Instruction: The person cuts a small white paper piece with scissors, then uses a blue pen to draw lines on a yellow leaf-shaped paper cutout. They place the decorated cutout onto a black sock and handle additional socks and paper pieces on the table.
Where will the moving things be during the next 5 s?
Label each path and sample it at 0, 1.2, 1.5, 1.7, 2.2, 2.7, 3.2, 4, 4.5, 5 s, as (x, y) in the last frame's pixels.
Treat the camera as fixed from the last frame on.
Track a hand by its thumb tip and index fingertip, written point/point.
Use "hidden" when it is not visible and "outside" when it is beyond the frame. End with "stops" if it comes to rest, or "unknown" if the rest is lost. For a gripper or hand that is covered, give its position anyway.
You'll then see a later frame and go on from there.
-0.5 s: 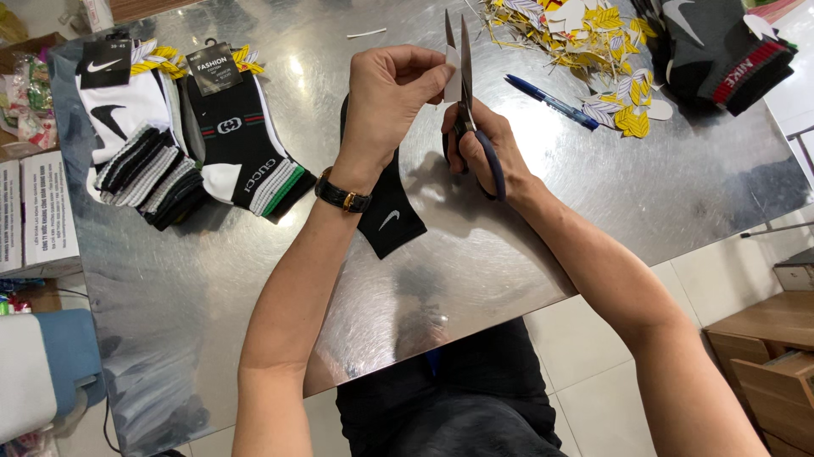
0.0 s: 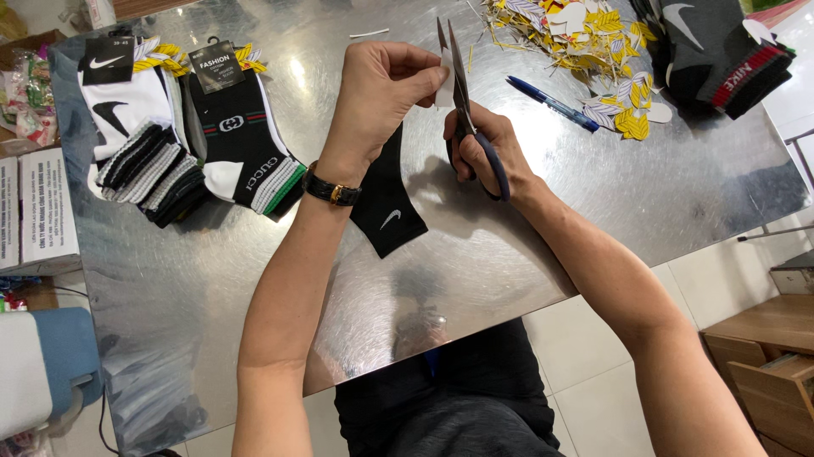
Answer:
scissors with dark blue handles: (462, 108) (470, 105) (495, 80) (510, 71) (512, 70) (461, 101) stops
small white paper piece: (445, 79) (429, 87) (459, 121) (455, 120) (452, 94) (436, 55) stops
left hand: (443, 69)/(443, 63) (434, 75)/(435, 64) (454, 119)/(455, 112) (451, 112)/(464, 100) (447, 80)/(448, 82) (431, 54)/(428, 59) (433, 58)/(433, 60) stops
right hand: (465, 141)/(450, 138) (474, 127)/(450, 127) (475, 103)/(464, 91) (475, 98)/(480, 77) (494, 80)/(484, 74) (465, 133)/(440, 119) (470, 131)/(442, 127) (476, 126)/(448, 129) (475, 127)/(451, 129) (479, 133)/(441, 123)

